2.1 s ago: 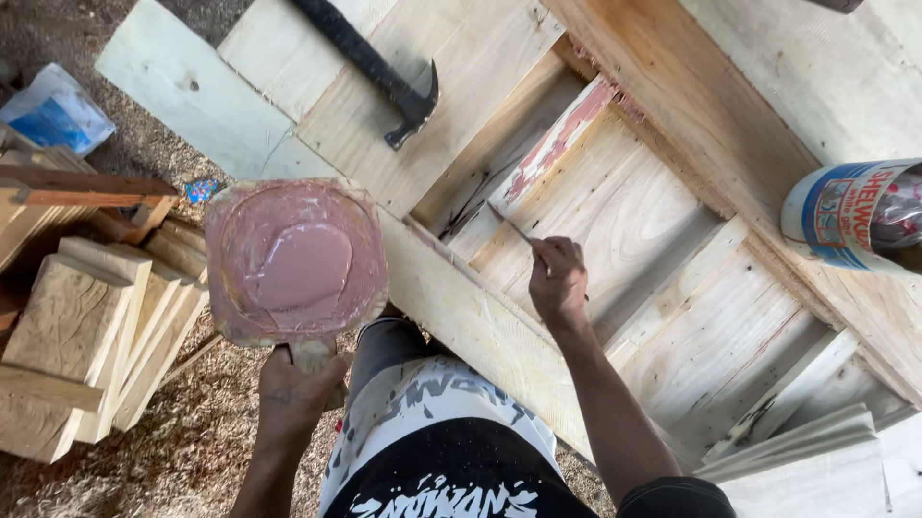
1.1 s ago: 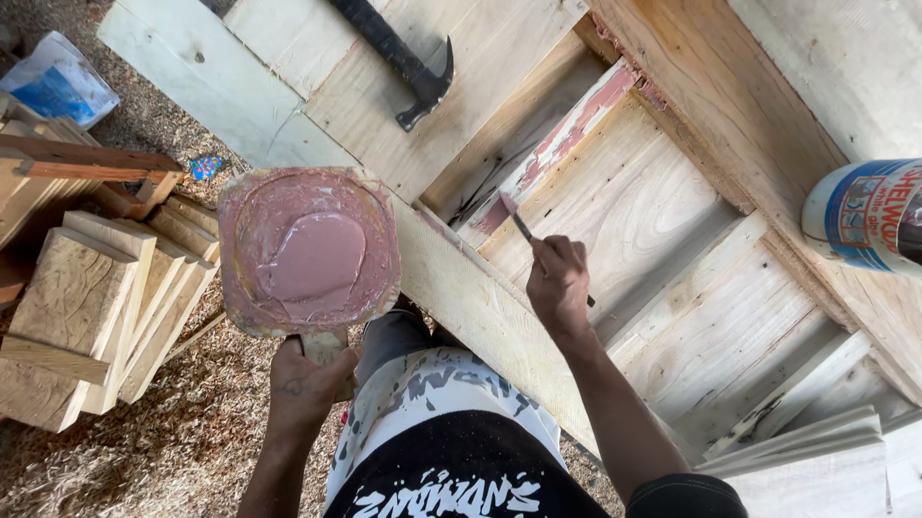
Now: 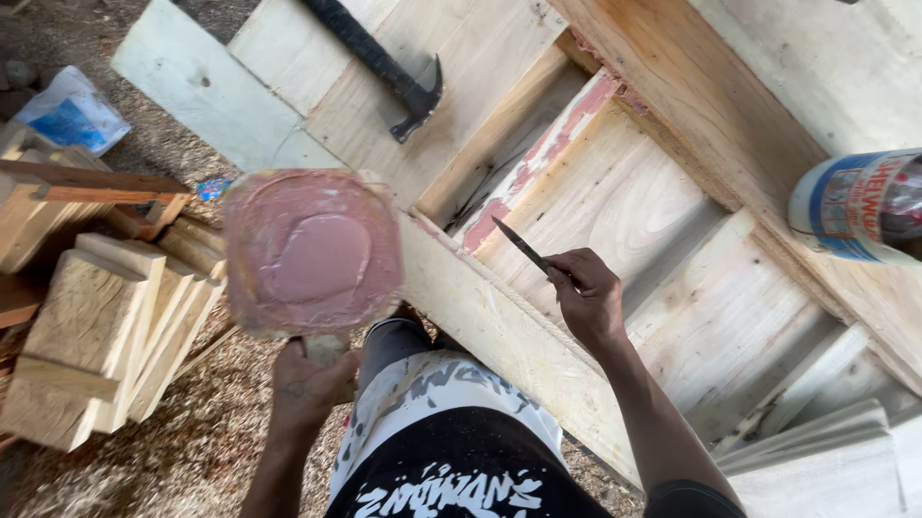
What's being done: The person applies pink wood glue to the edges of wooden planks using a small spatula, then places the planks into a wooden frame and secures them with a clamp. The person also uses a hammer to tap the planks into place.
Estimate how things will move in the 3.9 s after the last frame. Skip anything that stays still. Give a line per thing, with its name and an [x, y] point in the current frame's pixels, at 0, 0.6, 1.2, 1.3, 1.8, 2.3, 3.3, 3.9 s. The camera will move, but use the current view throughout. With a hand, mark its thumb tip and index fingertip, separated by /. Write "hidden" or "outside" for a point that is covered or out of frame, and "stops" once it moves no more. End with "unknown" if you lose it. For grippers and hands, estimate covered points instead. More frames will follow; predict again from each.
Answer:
paddle-shaped tray of pink glue: [314, 255] [380, 259] [419, 238] [425, 238] [384, 228] [287, 240] [297, 245] [287, 243]
thin dark metal spatula: [540, 262] [489, 297] [484, 296] [486, 298] [538, 270] [526, 284] [524, 299] [527, 304]
left hand: [357, 354]/[347, 354] [390, 372]/[376, 363] [421, 347]/[405, 338] [428, 344]/[408, 337] [398, 340]/[383, 331] [331, 348]/[320, 343] [337, 356]/[326, 347] [329, 353]/[317, 342]
right hand: [553, 272]/[547, 261] [507, 302]/[497, 295] [508, 301]/[492, 291] [510, 304]/[493, 294] [550, 274]/[544, 272] [537, 290]/[532, 285] [541, 306]/[532, 301] [540, 311]/[533, 306]

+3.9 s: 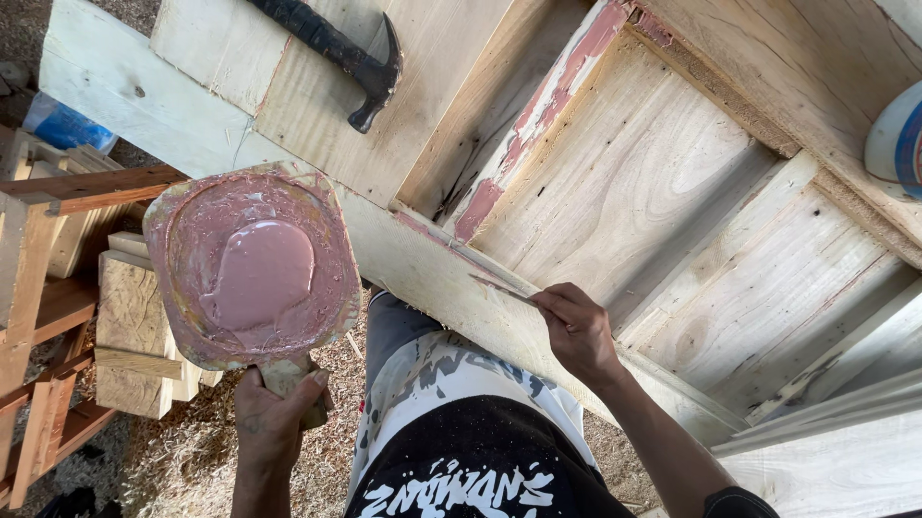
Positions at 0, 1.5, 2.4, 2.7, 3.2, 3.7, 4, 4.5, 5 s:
paddle-shaped tray of pink glue: [255, 269] [234, 262] [243, 220] [264, 216] [198, 137] [201, 132] [224, 133] [215, 137] [215, 137]
thin dark metal spatula: [524, 298] [509, 237] [615, 178] [631, 241] [540, 384] [553, 382] [678, 287] [735, 90] [740, 84]
left hand: [318, 376]/[307, 363] [299, 362]/[285, 346] [305, 328]/[293, 313] [324, 323]/[316, 319] [273, 236]/[270, 239] [280, 216]/[275, 210] [301, 209]/[276, 206] [285, 220]/[262, 208] [284, 221]/[265, 213]
right hand: [539, 304]/[531, 299] [527, 246]/[518, 239] [624, 180]/[615, 169] [642, 245]/[631, 233] [550, 390]/[550, 376] [563, 395]/[558, 378] [677, 298]/[676, 284] [738, 99]/[754, 86] [749, 86]/[757, 80]

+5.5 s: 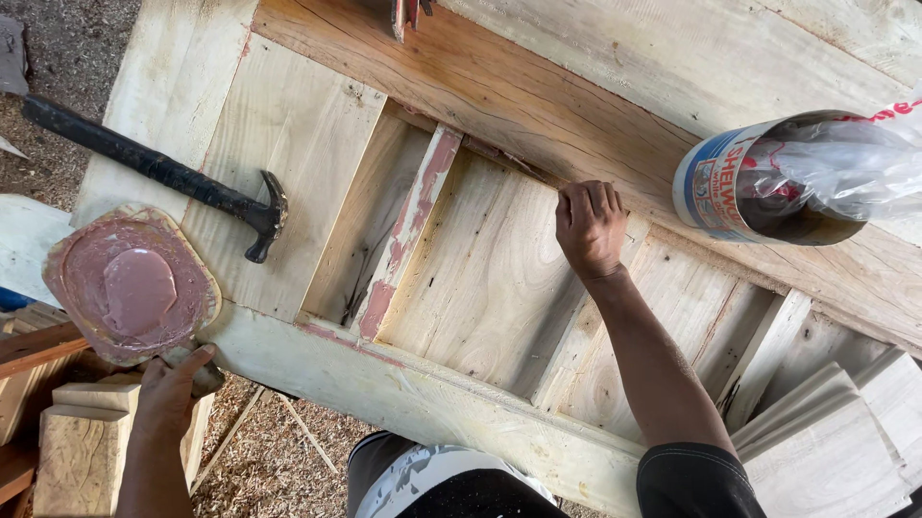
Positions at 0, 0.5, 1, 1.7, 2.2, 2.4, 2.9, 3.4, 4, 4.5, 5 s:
paddle-shaped tray of pink glue: [131, 286] [134, 284] [132, 286] [132, 285] [144, 279] [145, 279] [151, 281] [155, 270] hidden hidden hidden
thin dark metal spatula: [552, 181] [548, 179] [541, 192] [524, 194] [450, 144] [444, 141] [431, 137] [472, 217] [504, 492] outside outside
pale wooden plank with rebated edge: [821, 468] [821, 468] [821, 468] [821, 468] [821, 468] [821, 468] [821, 468] [821, 468] [821, 468] [821, 468] [779, 476]
right hand: [570, 195]/[570, 195] [565, 187]/[565, 186] [544, 213]/[548, 195] [531, 205]/[524, 196] [463, 159]/[443, 134] [459, 165]/[439, 142] [447, 151]/[428, 134] [487, 237]/[476, 220] [517, 503]/[509, 488] outside outside

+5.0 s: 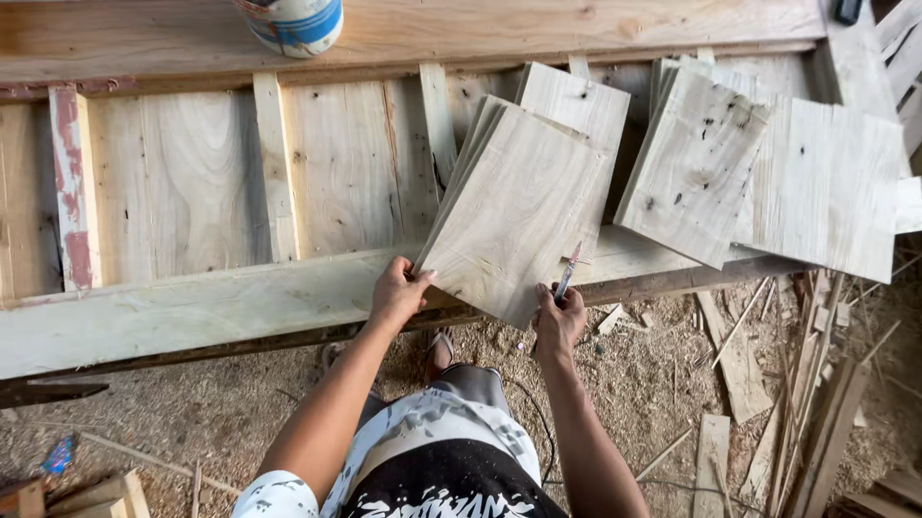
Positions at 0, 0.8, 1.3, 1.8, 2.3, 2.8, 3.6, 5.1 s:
thin dark metal spatula: [563, 285] [546, 344] [399, 345] outside outside outside outside outside
pale wooden plank with rebated edge: [516, 213] [462, 276] outside outside outside outside outside outside
left hand: [433, 275]/[416, 277] [396, 331]/[396, 327] outside outside outside outside outside outside
right hand: [539, 288]/[547, 295] [535, 348]/[539, 340] [355, 367]/[365, 330] outside outside outside outside outside

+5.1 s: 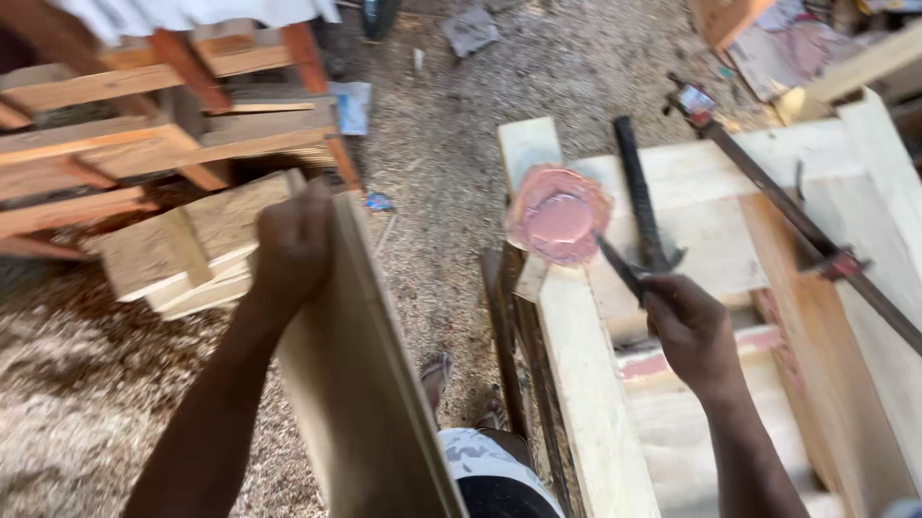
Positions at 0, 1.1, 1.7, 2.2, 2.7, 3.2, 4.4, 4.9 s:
thin dark metal spatula: [625, 272] [560, 252] [576, 263] [578, 258] [588, 264] [498, 342] [586, 361] [590, 319]
pale wooden plank with rebated edge: [360, 381] [372, 321] [362, 316] [398, 325] [404, 330] [414, 339] [408, 339] [402, 345]
left hand: [318, 191]/[320, 223] [385, 189]/[373, 226] [384, 185]/[372, 222] [431, 202]/[414, 235] [436, 200]/[424, 229] [443, 171]/[434, 203] [459, 153]/[444, 189] [460, 155]/[443, 194]
right hand: [646, 301]/[642, 289] [565, 257]/[562, 252] [583, 268]/[582, 262] [587, 263]/[582, 257] [592, 270]/[589, 267] [507, 356]/[501, 341] [583, 388]/[561, 362] [578, 334]/[555, 316]

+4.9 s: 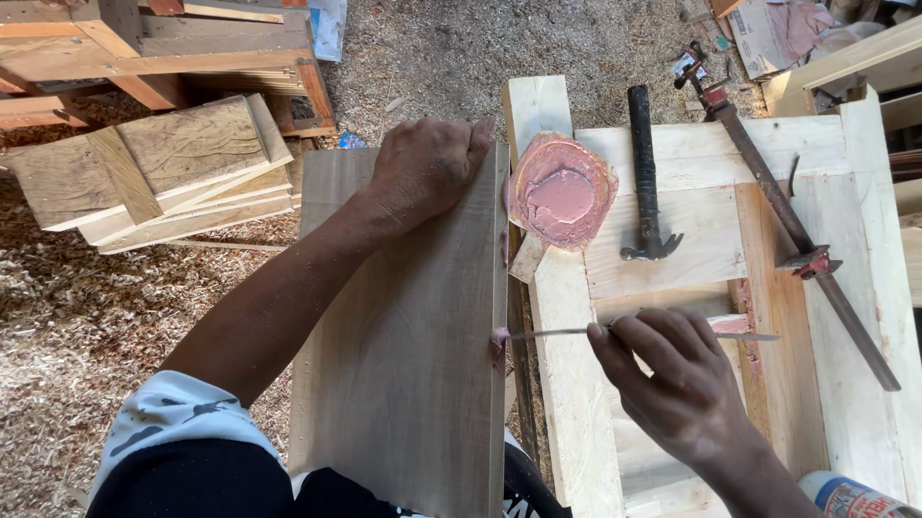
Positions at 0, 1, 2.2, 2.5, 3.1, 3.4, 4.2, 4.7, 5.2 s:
thin dark metal spatula: [627, 332] [609, 328] [622, 167] [637, 149] [585, 206] [594, 188] [570, 315] [590, 401] [566, 348]
pale wooden plank with rebated edge: [403, 331] [396, 323] [410, 318] [416, 321] [391, 323] [389, 321] [377, 295] [371, 279] [355, 302]
left hand: [489, 122]/[459, 163] [482, 124]/[456, 168] [491, 140]/[466, 181] [503, 145]/[480, 185] [452, 139]/[428, 183] [456, 135]/[430, 178] [425, 106]/[404, 153] [418, 89]/[395, 136] [388, 117]/[365, 155]
right hand: [609, 344]/[591, 327] [588, 351]/[573, 329] [608, 176]/[588, 178] [619, 151]/[604, 159] [588, 211]/[587, 207] [582, 190]/[568, 188] [552, 337]/[537, 313] [564, 425]/[556, 373] [565, 360]/[554, 334]

